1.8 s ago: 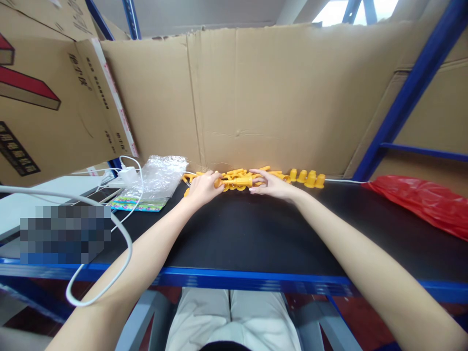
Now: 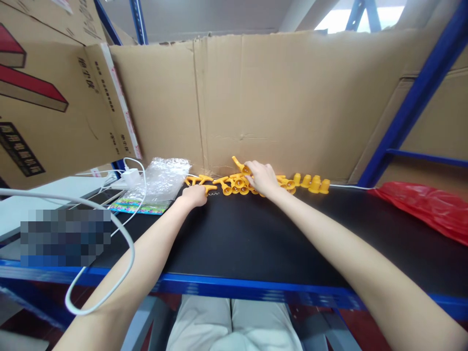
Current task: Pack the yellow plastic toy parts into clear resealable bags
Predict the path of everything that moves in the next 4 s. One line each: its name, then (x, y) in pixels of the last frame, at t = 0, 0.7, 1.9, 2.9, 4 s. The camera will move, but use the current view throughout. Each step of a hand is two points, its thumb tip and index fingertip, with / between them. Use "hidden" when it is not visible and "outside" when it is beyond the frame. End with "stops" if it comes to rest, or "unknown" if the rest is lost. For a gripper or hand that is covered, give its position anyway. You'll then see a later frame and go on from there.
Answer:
yellow T-handle corkscrew: (238, 164) (218, 181) hidden hidden hidden
yellow plastic corkscrew sleeve: (248, 172) (226, 188) (220, 191) hidden hidden
yellow T-handle corkscrew: (205, 191) (206, 190) (198, 194) (197, 185) (208, 180)
left hand: (205, 197)/(206, 197) (204, 198)/(207, 197) (193, 199)/(196, 196) (194, 194)/(196, 190) (205, 188)/(206, 184)
right hand: (247, 175)/(245, 169) (227, 181)/(225, 182) (264, 182)/(254, 177) (216, 189)/(221, 186) (300, 182)/(296, 173)

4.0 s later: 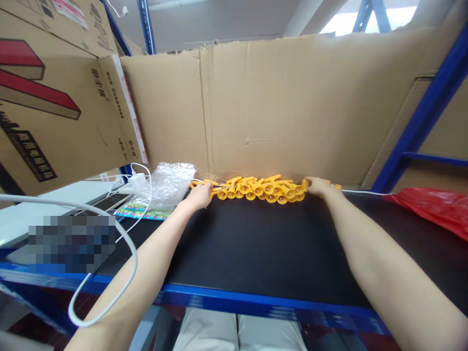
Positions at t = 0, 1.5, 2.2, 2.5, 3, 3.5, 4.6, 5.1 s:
yellow T-handle corkscrew: (213, 185) (222, 188) (227, 191) stops
yellow plastic corkscrew sleeve: (305, 184) (273, 187) (262, 190) (256, 193) stops
left hand: (210, 193)/(211, 189) (224, 195)/(222, 187) (228, 198)/(227, 190) (233, 199)/(232, 191) stops
right hand: (308, 187)/(304, 178) (276, 193)/(271, 185) (264, 195)/(258, 188) (260, 198)/(250, 189) (259, 199)/(258, 185) (259, 193)/(257, 190) (260, 192)/(258, 192) (261, 185)/(261, 199)

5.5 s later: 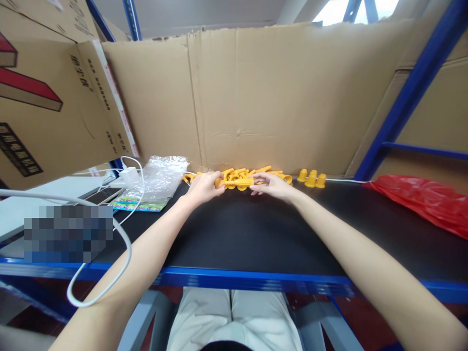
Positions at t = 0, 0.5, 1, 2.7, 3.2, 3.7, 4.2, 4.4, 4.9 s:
yellow T-handle corkscrew: (222, 182) (223, 183) (222, 182) (274, 173) stops
yellow plastic corkscrew sleeve: (246, 181) (246, 183) (245, 181) (283, 180) stops
yellow T-handle corkscrew: hidden hidden hidden hidden (208, 194) (213, 197) (216, 197) stops
right hand: (251, 186)/(249, 179) (252, 174)/(250, 190) (249, 188)/(246, 177) (288, 177)/(279, 173) (288, 185)/(277, 173) unknown

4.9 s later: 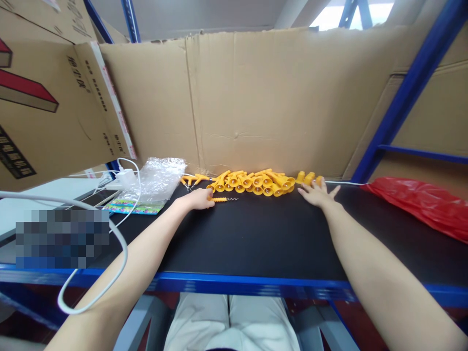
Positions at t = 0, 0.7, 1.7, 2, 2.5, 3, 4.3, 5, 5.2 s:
yellow T-handle corkscrew: (215, 200) (215, 199) (216, 194) (217, 190) (216, 186) (217, 185) (221, 184) stops
yellow plastic corkscrew sleeve: (307, 181) (305, 180) (303, 186) (303, 187) (282, 168) (254, 182) (247, 181) stops
left hand: (212, 204)/(212, 198) (212, 203)/(212, 200) (215, 199)/(215, 193) (216, 195)/(216, 189) (216, 192)/(216, 185) (216, 191)/(217, 184) (221, 189)/(222, 182) stops
right hand: (299, 187)/(302, 185) (299, 184)/(301, 181) (302, 189)/(309, 180) (300, 190)/(308, 184) (285, 174)/(286, 165) (258, 188)/(255, 179) (250, 183)/(247, 174) (253, 181)/(256, 185) (251, 176)/(256, 191)

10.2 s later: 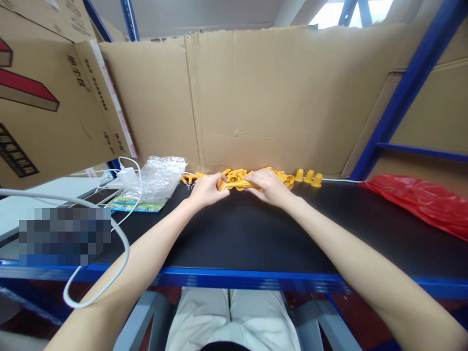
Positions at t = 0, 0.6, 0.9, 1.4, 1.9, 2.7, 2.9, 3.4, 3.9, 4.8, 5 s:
yellow T-handle corkscrew: (224, 184) (224, 184) (223, 184) (224, 185) (224, 185) (225, 184) (225, 184) (226, 183) (226, 183) (220, 197) (221, 198)
yellow plastic corkscrew sleeve: (246, 183) (249, 184) (246, 184) (248, 185) (245, 184) (249, 183) (249, 182) (251, 183) (251, 184) (237, 200) (236, 201)
left hand: (225, 189)/(225, 182) (225, 189)/(226, 181) (224, 189)/(224, 181) (225, 190)/(225, 182) (225, 190)/(224, 184) (226, 189)/(226, 183) (226, 189)/(226, 183) (226, 189)/(226, 181) (227, 188)/(227, 181) (221, 201)/(224, 195) (221, 201)/(223, 195)
right hand: (246, 190)/(241, 181) (245, 186)/(245, 185) (246, 189)/(242, 181) (244, 189)/(241, 185) (246, 189)/(241, 181) (246, 189)/(244, 182) (248, 188)/(244, 182) (247, 190)/(243, 183) (246, 190)/(243, 184) (241, 207)/(237, 198) (239, 209)/(236, 198)

